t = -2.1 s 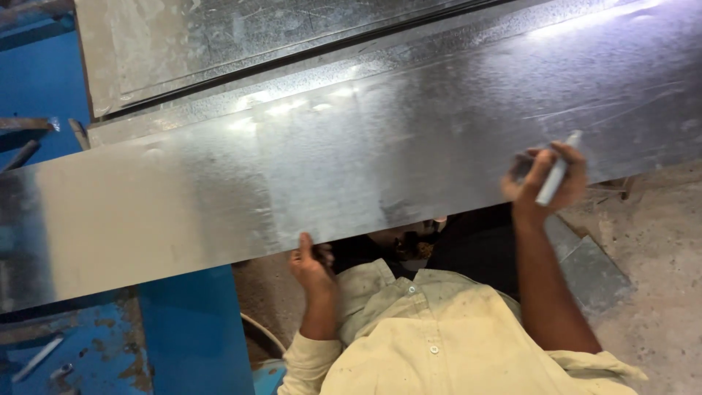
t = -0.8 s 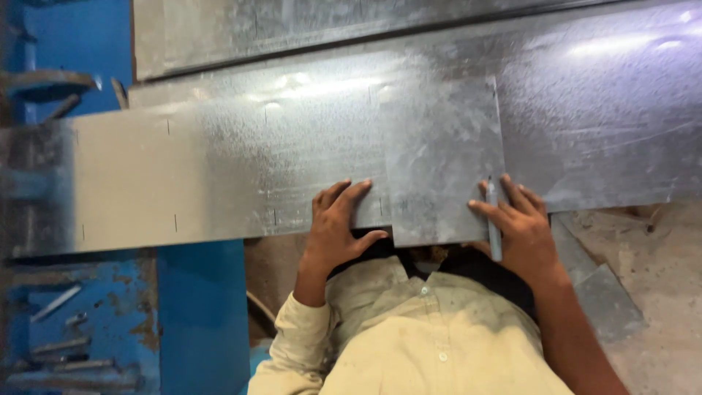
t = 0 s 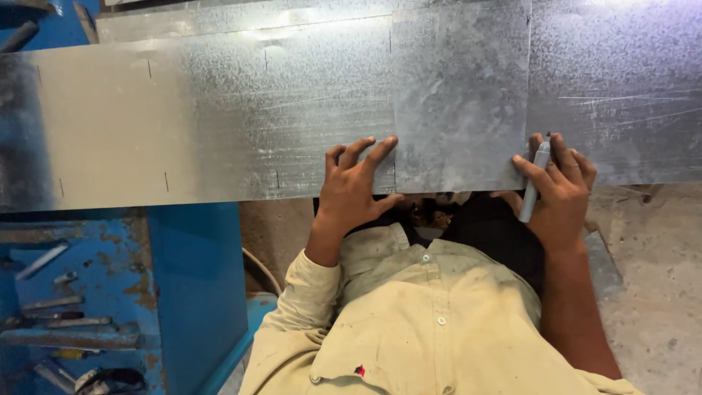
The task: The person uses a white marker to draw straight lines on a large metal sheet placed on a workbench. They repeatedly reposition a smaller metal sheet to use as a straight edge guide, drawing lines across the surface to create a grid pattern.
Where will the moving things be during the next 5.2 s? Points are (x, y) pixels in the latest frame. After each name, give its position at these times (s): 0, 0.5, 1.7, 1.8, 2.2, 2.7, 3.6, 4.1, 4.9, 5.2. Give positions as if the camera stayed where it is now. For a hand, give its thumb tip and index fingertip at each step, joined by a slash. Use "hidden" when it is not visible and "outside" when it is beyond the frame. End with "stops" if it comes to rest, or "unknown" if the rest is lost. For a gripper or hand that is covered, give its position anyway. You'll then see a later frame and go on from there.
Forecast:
white-grey marker pen: (535, 180) (530, 184) (526, 183) (527, 181) (524, 180) (522, 174) (538, 191) (543, 198) (656, 178) (617, 54)
small rectangular metal sheet: (461, 99) (459, 97) (457, 97) (457, 96) (455, 96) (450, 96) (446, 105) (452, 101) (459, 100) (462, 100)
left hand: (402, 198)/(391, 140) (399, 195)/(395, 160) (397, 193)/(384, 140) (398, 191)/(386, 139) (400, 189)/(381, 139) (400, 186)/(379, 141) (395, 188)/(394, 150) (397, 191)/(393, 160) (412, 187)/(405, 142) (500, 141)/(491, 85)
right hand: (493, 189)/(518, 157) (493, 185)/(511, 163) (488, 182)/(508, 163) (489, 181)/(508, 161) (486, 181)/(507, 160) (483, 180)/(504, 156) (509, 186)/(510, 177) (511, 187)/(514, 186) (664, 163)/(641, 149) (603, 19)/(588, 24)

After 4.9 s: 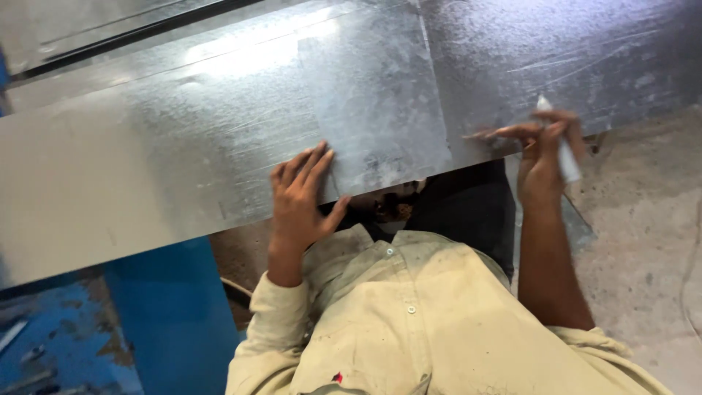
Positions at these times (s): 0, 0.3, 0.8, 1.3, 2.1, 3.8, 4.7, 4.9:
white-grey marker pen: (558, 138) (503, 28) (469, 21) (459, 12) (500, 145) hidden (438, 174) (441, 168)
small rectangular metal sheet: (375, 99) (380, 97) (380, 97) (380, 97) (380, 97) (380, 97) (329, 93) (355, 112)
left hand: (347, 194)/(328, 152) (422, 131)/(398, 79) (426, 121)/(404, 73) (426, 118)/(402, 71) (428, 112)/(401, 64) (287, 200)/(297, 208) (263, 112)/(211, 107) (295, 115)/(251, 114)
right hand: (560, 124)/(541, 114) outside/(471, 5) (449, 6)/(449, 16) (438, 0)/(437, 14) (483, 131)/(479, 128) (551, 134)/(541, 128) (418, 172)/(418, 164) (420, 172)/(425, 155)

